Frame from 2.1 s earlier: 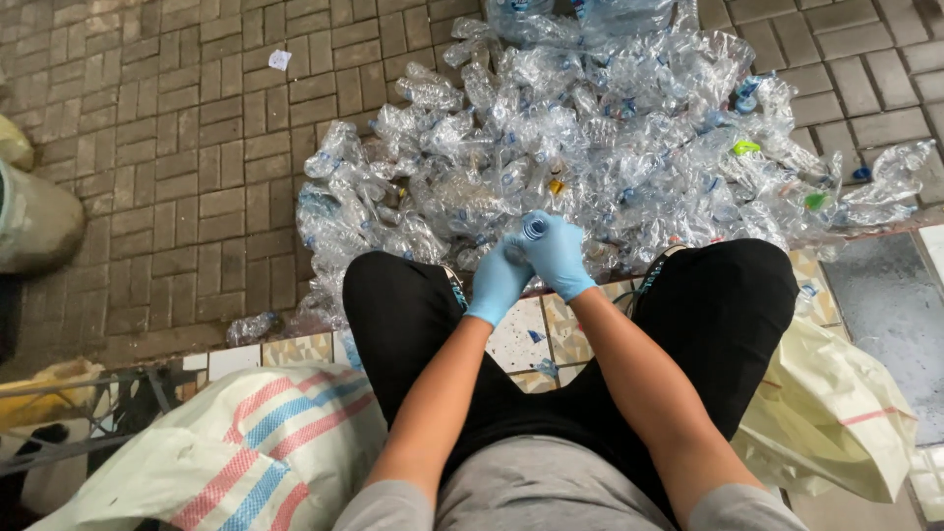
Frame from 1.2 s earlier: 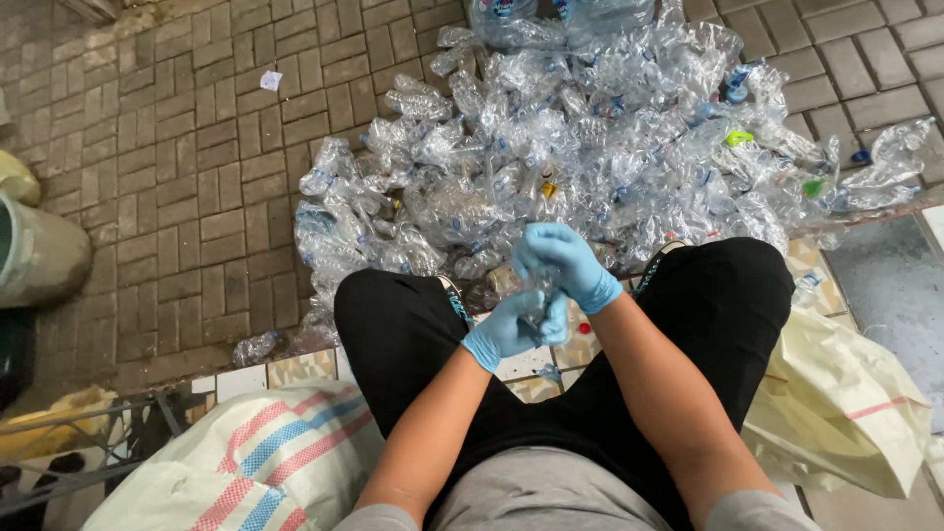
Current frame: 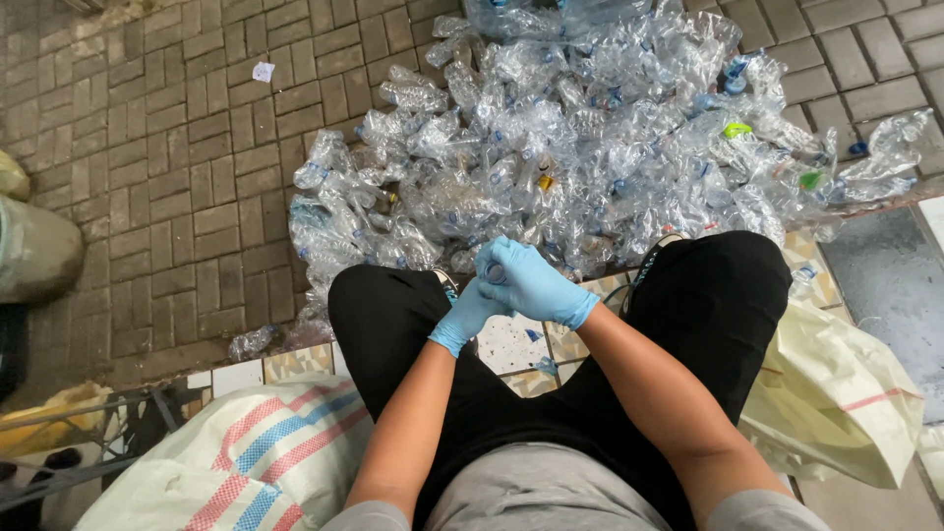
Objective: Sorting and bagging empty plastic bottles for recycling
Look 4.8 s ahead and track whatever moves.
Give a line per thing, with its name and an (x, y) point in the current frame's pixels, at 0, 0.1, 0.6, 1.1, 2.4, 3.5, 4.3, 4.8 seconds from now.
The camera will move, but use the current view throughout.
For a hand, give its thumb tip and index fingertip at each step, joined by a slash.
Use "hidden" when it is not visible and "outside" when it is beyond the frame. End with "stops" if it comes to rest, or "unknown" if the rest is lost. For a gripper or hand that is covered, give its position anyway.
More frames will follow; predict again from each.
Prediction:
clear plastic bottle with blue neck: (497, 277) (496, 278) (433, 275) outside hidden hidden hidden hidden
clear plastic bottle with blue neck: hidden hidden hidden hidden hidden hidden (541, 264) (530, 243)
left hand: (517, 307)/(518, 293) (516, 298)/(517, 283) (446, 302)/(418, 271) outside (416, 317)/(402, 295) (522, 288)/(513, 271) (538, 298)/(531, 264) (532, 289)/(522, 253)
right hand: (479, 291)/(487, 271) (477, 288)/(484, 268) (487, 267)/(482, 216) (500, 256)/(483, 239) (517, 331)/(531, 326) (568, 262)/(586, 251) (548, 287)/(549, 272) (536, 269)/(523, 221)

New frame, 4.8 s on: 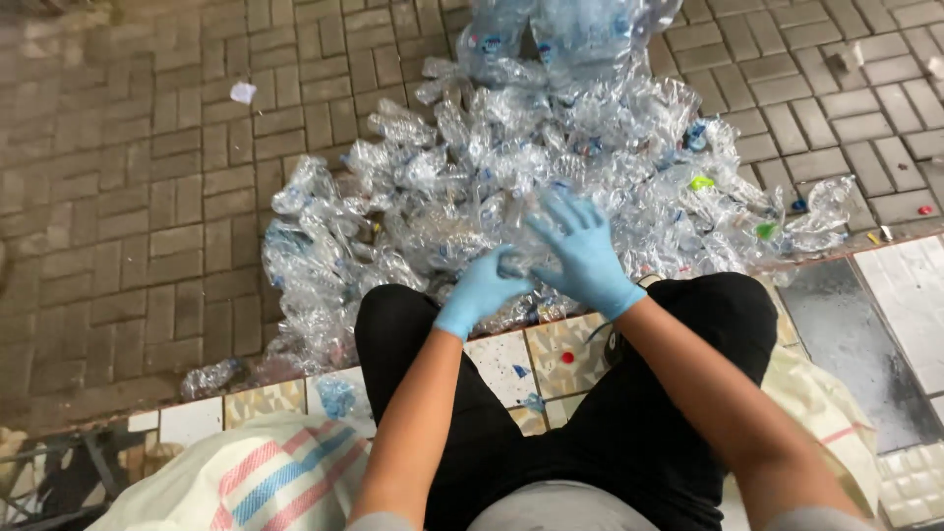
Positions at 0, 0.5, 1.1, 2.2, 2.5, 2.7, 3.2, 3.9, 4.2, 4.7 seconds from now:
clear plastic bottle with blue neck: (531, 242) (549, 317) (515, 290) (531, 286) (522, 268) (526, 274) (550, 350) (522, 274) (513, 264) (508, 276)
left hand: (532, 290)/(518, 253) (512, 350)/(556, 332) (530, 330)/(521, 308) (562, 324)/(541, 299) (539, 296)/(520, 289) (544, 302)/(531, 294) (553, 341)/(567, 370) (548, 295)/(523, 271) (513, 289)/(505, 278) (508, 297)/(506, 286)
right hand: (536, 270)/(528, 218) (589, 275)/(530, 250) (483, 279)/(499, 268) (513, 243)/(519, 243) (504, 241)/(519, 240) (510, 241)/(519, 239) (572, 283)/(552, 294) (516, 244)/(520, 247) (514, 243)/(518, 244) (498, 256)/(506, 258)

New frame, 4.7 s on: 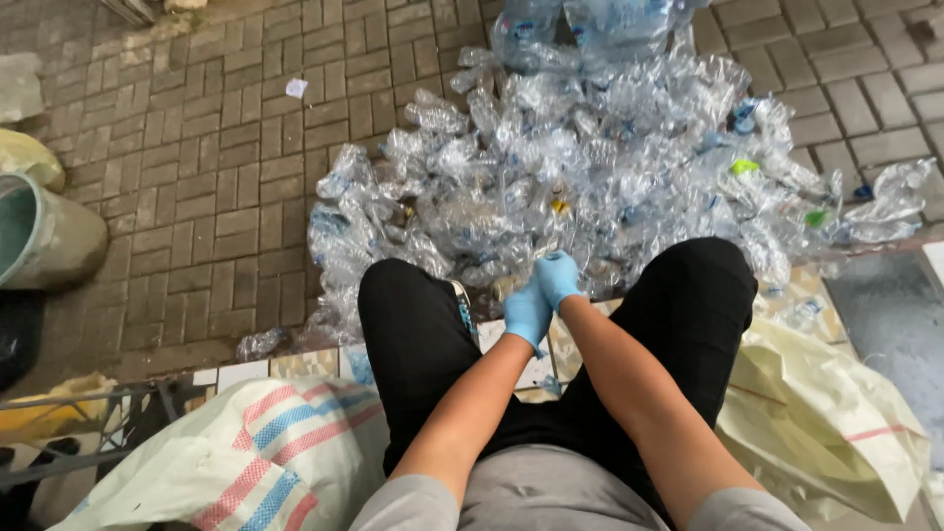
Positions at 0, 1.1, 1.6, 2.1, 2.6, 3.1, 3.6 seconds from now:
clear plastic bottle with blue neck: (543, 276) (320, 392) outside hidden hidden hidden hidden
left hand: (540, 294)/(538, 284) (314, 421)/(283, 398) outside (94, 479)/outside (468, 227)/(451, 153) (505, 190)/(490, 166) (485, 190)/(458, 156)
right hand: (535, 256)/(542, 259) (519, 275)/(522, 266) (522, 292)/(527, 291) (525, 301)/(529, 297) (504, 299)/(511, 270) (536, 341)/(548, 341) (549, 316)/(553, 305)

